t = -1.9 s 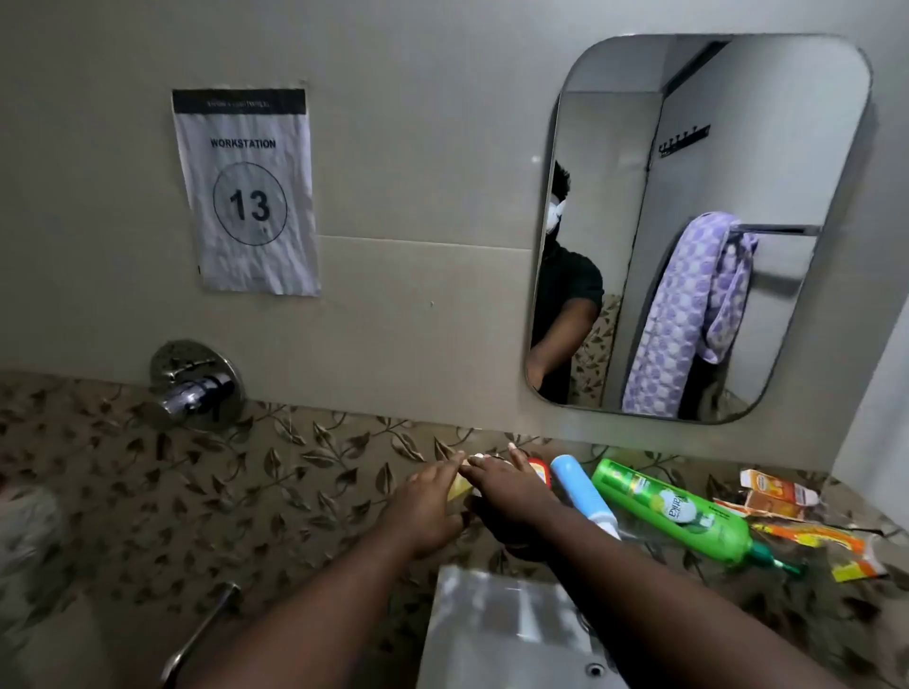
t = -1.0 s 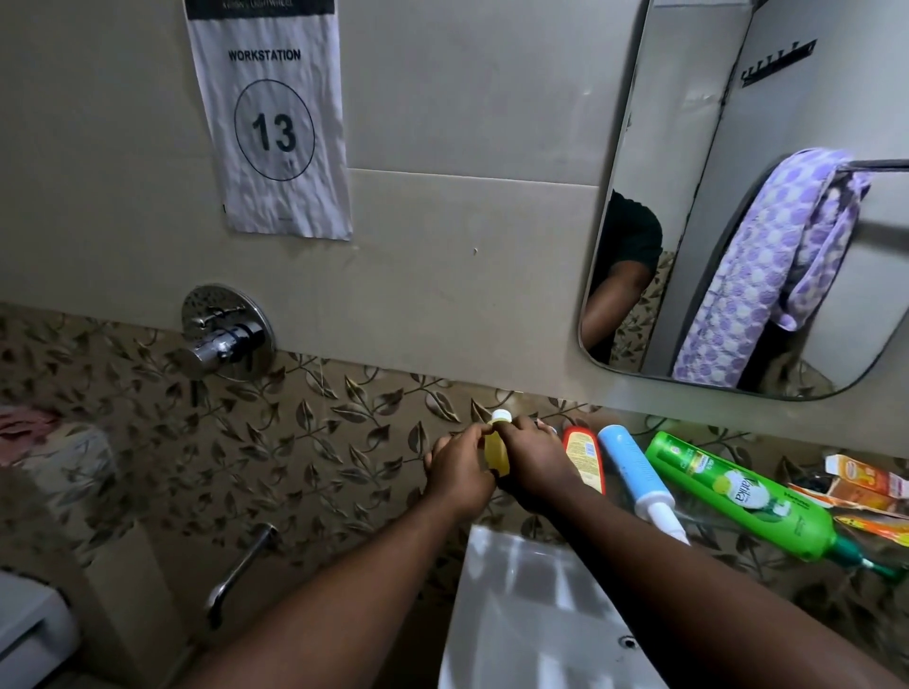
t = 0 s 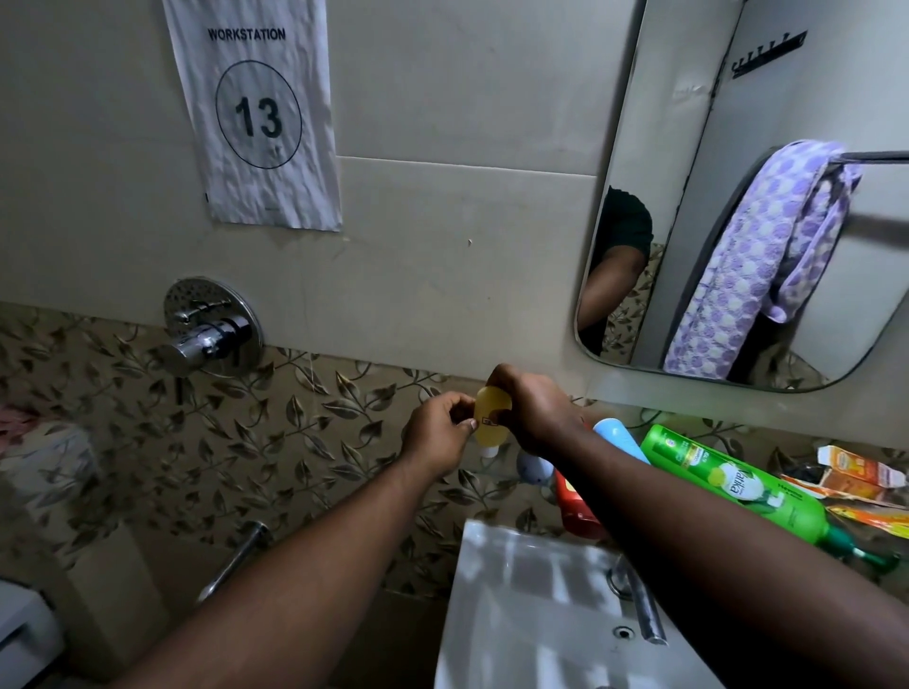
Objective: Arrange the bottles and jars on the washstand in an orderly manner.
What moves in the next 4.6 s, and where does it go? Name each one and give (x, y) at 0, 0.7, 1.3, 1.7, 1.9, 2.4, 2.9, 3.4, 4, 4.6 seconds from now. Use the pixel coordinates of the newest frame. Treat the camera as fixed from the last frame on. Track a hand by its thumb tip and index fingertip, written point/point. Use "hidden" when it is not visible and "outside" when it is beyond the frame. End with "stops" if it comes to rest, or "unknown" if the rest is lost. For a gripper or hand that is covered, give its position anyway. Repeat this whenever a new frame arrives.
small grey-blue squeeze bottle: (534, 466) (536, 454) (536, 446) (543, 437) (541, 437) (537, 436) (549, 432) stops
red plastic bottle: (575, 506) (575, 506) (575, 506) (575, 506) (575, 506) (575, 506) (575, 506) (658, 485) (658, 437) (613, 415)
left hand: (474, 421)/(479, 412) (502, 492)/(502, 451) (526, 473)/(536, 443) (519, 447)/(529, 421) (499, 461)/(514, 434) (497, 468)/(512, 453) (540, 510)/(562, 452) (599, 533)/(617, 500) (598, 408)/(618, 369) (541, 413)/(554, 399)
right hand: (493, 413)/(492, 385) (558, 443)/(535, 418) (537, 455)/(534, 443) (555, 428)/(548, 416) (556, 428)/(541, 405) (557, 432)/(544, 406) (596, 433)/(571, 389) (654, 461)/(623, 419) (618, 436)/(611, 387) (600, 415)/(603, 380)

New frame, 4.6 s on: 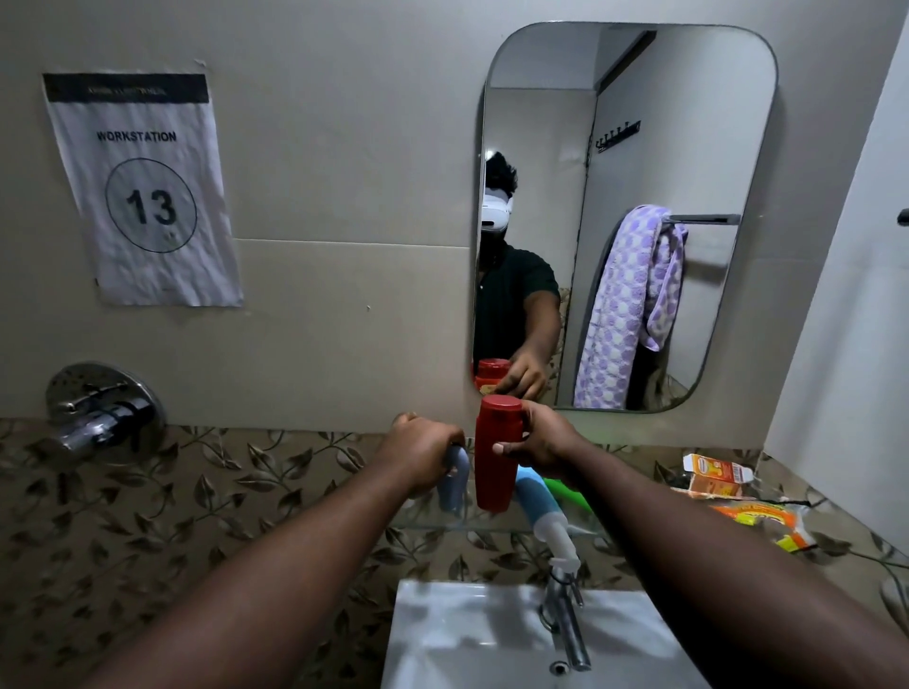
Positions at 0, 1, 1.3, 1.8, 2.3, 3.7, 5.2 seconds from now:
light blue bottle with white pump: (540, 507) (540, 507) (530, 497) (555, 487) (569, 477) (551, 452) (547, 464)
green pump shampoo bottle: (570, 494) (570, 494) (570, 494) (570, 494) (570, 494) (570, 494) (620, 498)
left hand: (447, 459)/(459, 444) (471, 472)/(452, 419) (538, 545)/(529, 515) (550, 522)/(545, 516) (570, 492)/(566, 470) (551, 486)/(532, 449) (665, 534)/(663, 537)
right hand: (498, 454)/(499, 421) (562, 487)/(555, 472) (537, 506)/(550, 493) (544, 502)/(566, 487) (557, 454)/(583, 460) (550, 471)/(554, 442) (662, 507)/(666, 494)

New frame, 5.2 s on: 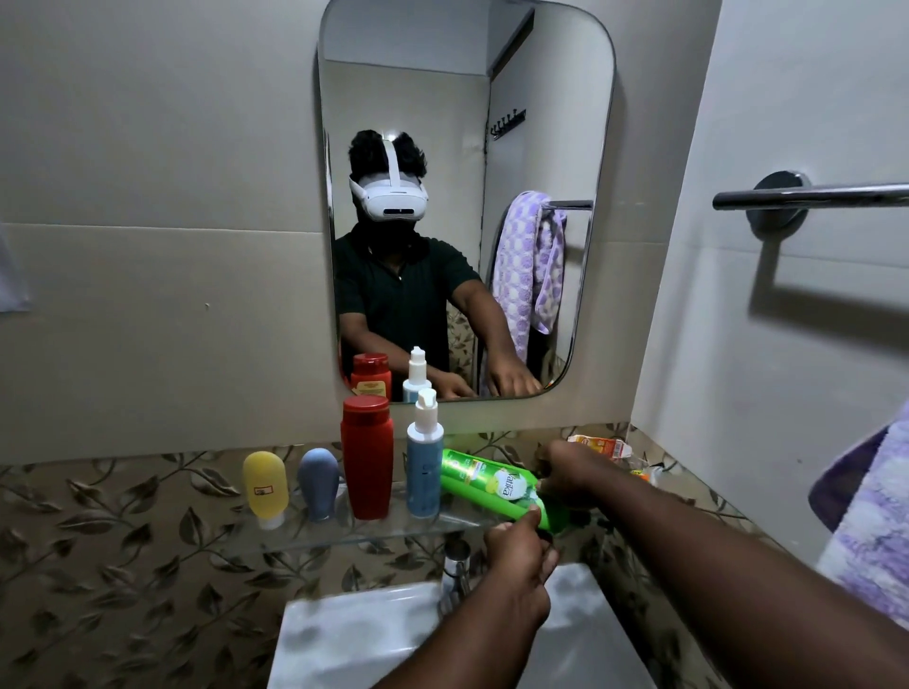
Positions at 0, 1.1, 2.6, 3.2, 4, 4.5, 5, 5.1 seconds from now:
green pump shampoo bottle: (498, 486) (510, 468) (505, 434) (499, 427) (491, 425) (490, 430) (489, 441) (489, 441)
left hand: (540, 516)/(539, 519) (538, 475)/(547, 478) (511, 457)/(491, 445) (498, 450)/(483, 443) (497, 463)/(462, 439) (521, 488)/(467, 449) (656, 465)/(625, 417) (691, 463)/(679, 398)
right hand: (537, 489)/(543, 476) (541, 474)/(559, 467) (505, 391)/(483, 360) (505, 382)/(483, 355) (489, 374)/(485, 354) (507, 387)/(492, 332) (660, 281)/(667, 256) (706, 262)/(726, 229)

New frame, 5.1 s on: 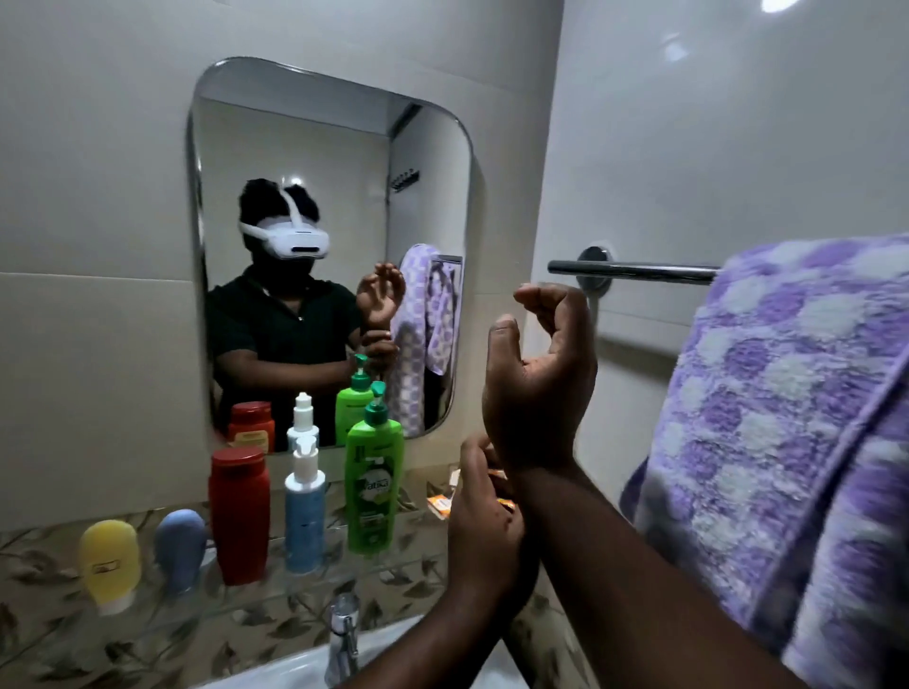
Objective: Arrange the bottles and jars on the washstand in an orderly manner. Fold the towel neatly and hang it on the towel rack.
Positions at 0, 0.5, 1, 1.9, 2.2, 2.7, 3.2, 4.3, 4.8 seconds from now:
purple and white patterned towel: (781, 462) (781, 462) (807, 636) hidden hidden hidden hidden hidden hidden
left hand: (527, 486)/(512, 430) (804, 440)/(719, 329) (855, 465)/(791, 339) outside unknown
right hand: (514, 322)/(524, 297) (864, 393)/outside outside unknown

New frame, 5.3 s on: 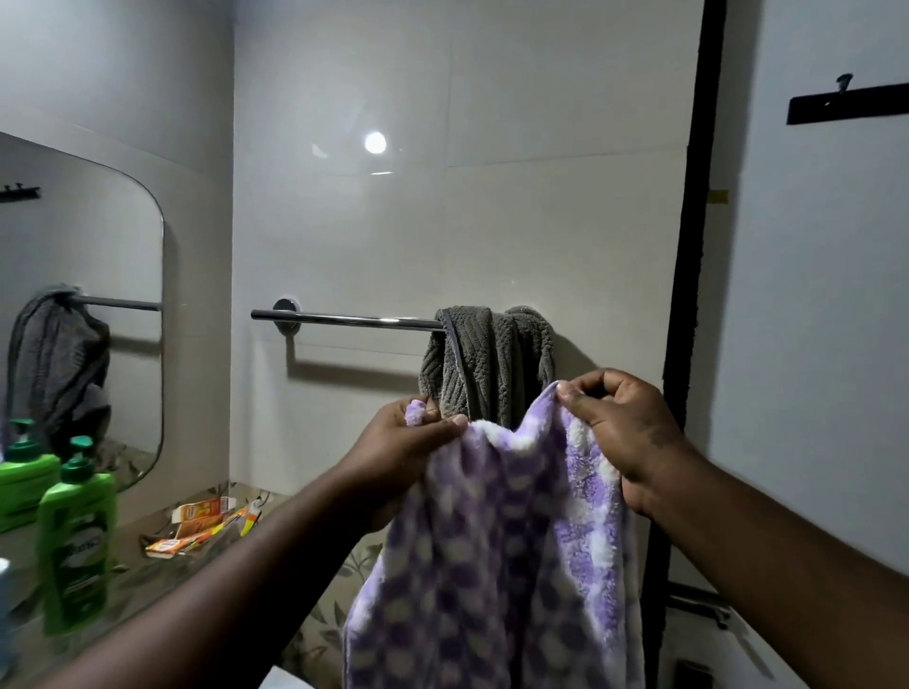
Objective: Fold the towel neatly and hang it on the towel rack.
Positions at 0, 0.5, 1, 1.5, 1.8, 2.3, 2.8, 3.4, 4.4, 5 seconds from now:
purple and white patterned towel: (497, 547) (492, 535) (491, 556) (478, 550) (471, 537) (476, 531) (481, 527) (467, 533) (499, 547) (490, 550)
left hand: (465, 422)/(435, 433) (494, 410)/(483, 434) (548, 434)/(535, 415) (519, 406)/(502, 410) (488, 379)/(485, 367) (508, 387)/(483, 401) (511, 392)/(491, 363) (501, 377)/(485, 379) (537, 421)/(522, 393) (537, 428)/(532, 396)
right hand: (556, 384)/(563, 399) (520, 428)/(529, 439) (526, 417)/(534, 427) (515, 418)/(526, 430) (516, 427)/(514, 437) (520, 413)/(524, 429) (525, 384)/(508, 390) (522, 423)/(516, 429) (513, 396)/(523, 398) (497, 412)/(506, 412)

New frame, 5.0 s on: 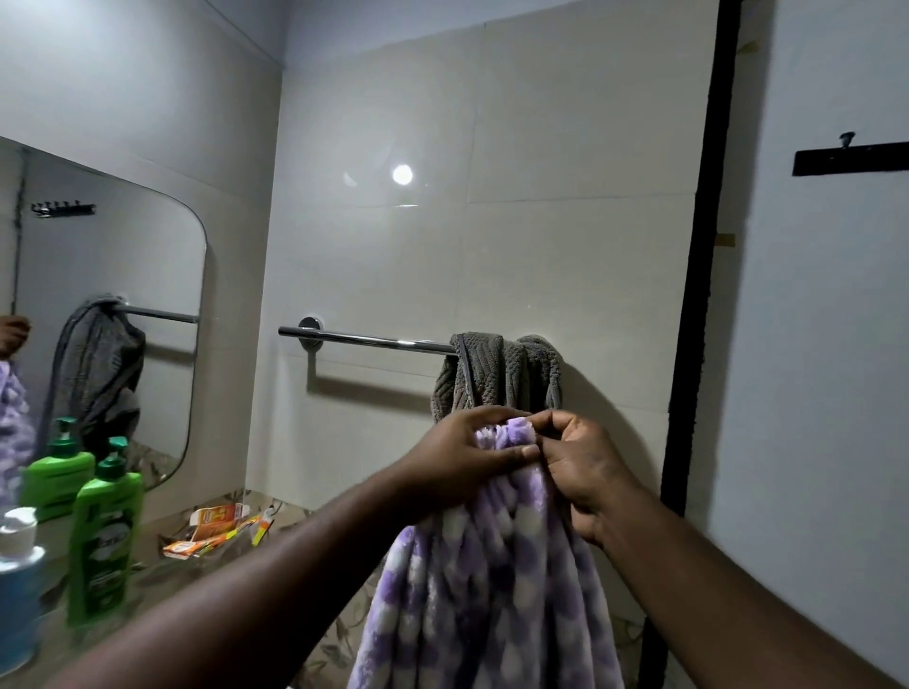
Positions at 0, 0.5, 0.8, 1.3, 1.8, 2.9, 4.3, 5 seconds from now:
purple and white patterned towel: (490, 568) (478, 570) (466, 560) (474, 559) (468, 587) (451, 576) (454, 564) (465, 581)
left hand: (539, 453)/(537, 423) (530, 468)/(522, 431) (488, 427)/(476, 429) (504, 457)/(492, 435) (518, 493)/(506, 469) (461, 425)/(426, 432) (489, 432)/(477, 457) (471, 472)/(470, 479)
right hand: (503, 436)/(511, 436) (503, 443)/(509, 445) (520, 454)/(520, 460) (515, 443)/(518, 449) (501, 466)/(498, 475) (505, 475)/(507, 479) (458, 483)/(458, 484) (470, 460)/(489, 467)

